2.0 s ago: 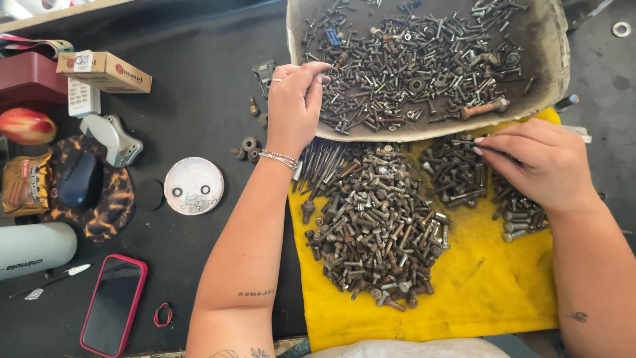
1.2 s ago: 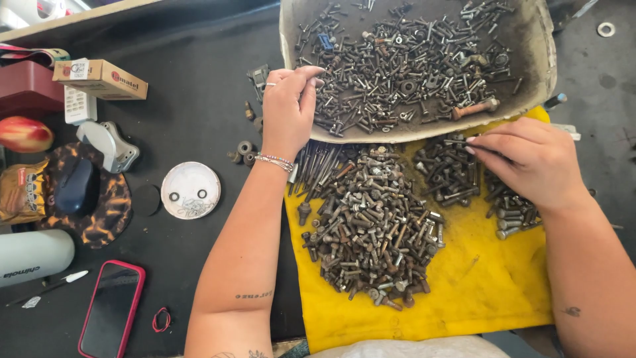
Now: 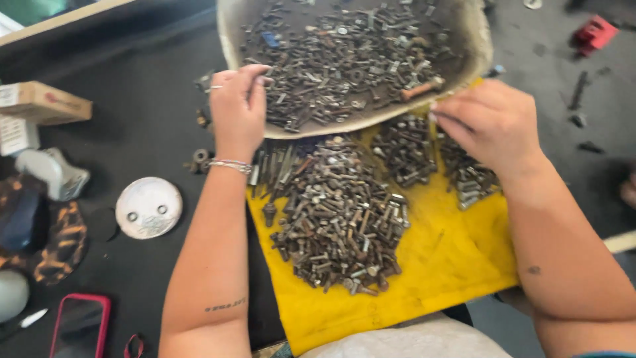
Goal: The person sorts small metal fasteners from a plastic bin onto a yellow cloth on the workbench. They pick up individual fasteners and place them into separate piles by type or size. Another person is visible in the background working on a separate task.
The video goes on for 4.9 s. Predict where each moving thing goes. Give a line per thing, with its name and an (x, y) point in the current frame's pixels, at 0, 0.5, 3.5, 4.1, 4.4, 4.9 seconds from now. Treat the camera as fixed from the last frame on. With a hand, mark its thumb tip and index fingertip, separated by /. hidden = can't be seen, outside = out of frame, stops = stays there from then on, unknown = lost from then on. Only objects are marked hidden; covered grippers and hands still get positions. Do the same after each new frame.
long dark metal bolt: (429, 112) (473, 81) hidden (549, 40) (515, 54) hidden
right hand: (435, 111)/(437, 111) (478, 78)/(484, 78) (441, 108)/(432, 99) (533, 45)/(537, 38) (511, 60)/(518, 53) (546, 44)/outside

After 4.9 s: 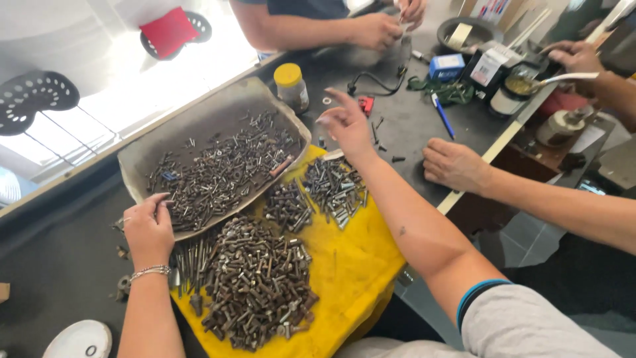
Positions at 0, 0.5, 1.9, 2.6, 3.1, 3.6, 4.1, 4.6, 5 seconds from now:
long dark metal bolt: hidden hidden (285, 175) (278, 180) (280, 180) (274, 177) (280, 175) (300, 163) (296, 168)
right hand: (323, 120)/(328, 92) (307, 140)/(304, 136) (283, 179)/(277, 175) (282, 183)/(277, 178) (282, 186)/(278, 180) (281, 183)/(275, 179) (288, 177)/(283, 174) (302, 166)/(297, 162) (300, 171)/(295, 166)

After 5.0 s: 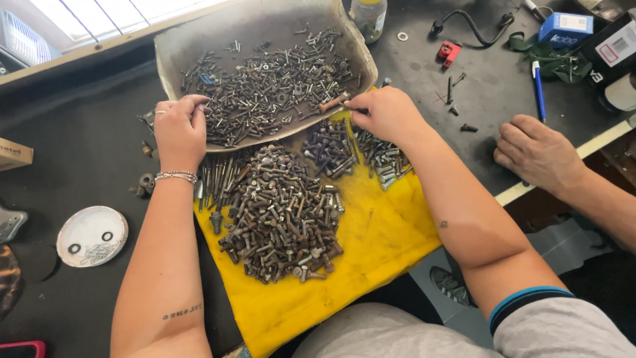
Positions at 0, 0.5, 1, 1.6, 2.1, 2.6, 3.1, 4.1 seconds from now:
long dark metal bolt: (351, 108) (383, 85) (374, 92) (370, 99) (388, 78) (363, 102) (346, 118) (333, 133)
right hand: (354, 114)/(349, 107) (385, 89)/(379, 85) (373, 99)/(371, 92) (375, 105)/(371, 103) (384, 82)/(379, 75) (367, 105)/(362, 101) (348, 121)/(342, 119) (331, 139)/(329, 134)

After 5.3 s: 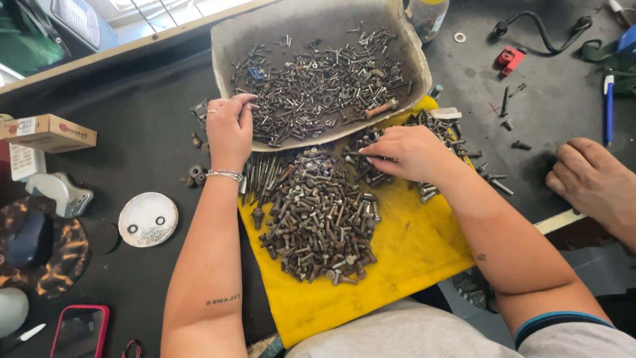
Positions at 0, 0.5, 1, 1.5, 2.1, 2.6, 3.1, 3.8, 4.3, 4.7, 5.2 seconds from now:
left hand: (247, 107)/(254, 100) (246, 107)/(254, 101) (247, 106)/(255, 101) (248, 107)/(255, 101) (251, 111)/(258, 104) (308, 121)/(304, 109) (289, 102)/(281, 104) (250, 105)/(241, 84) (251, 111)/(248, 99) (252, 110)/(250, 103) (253, 110)/(251, 105)

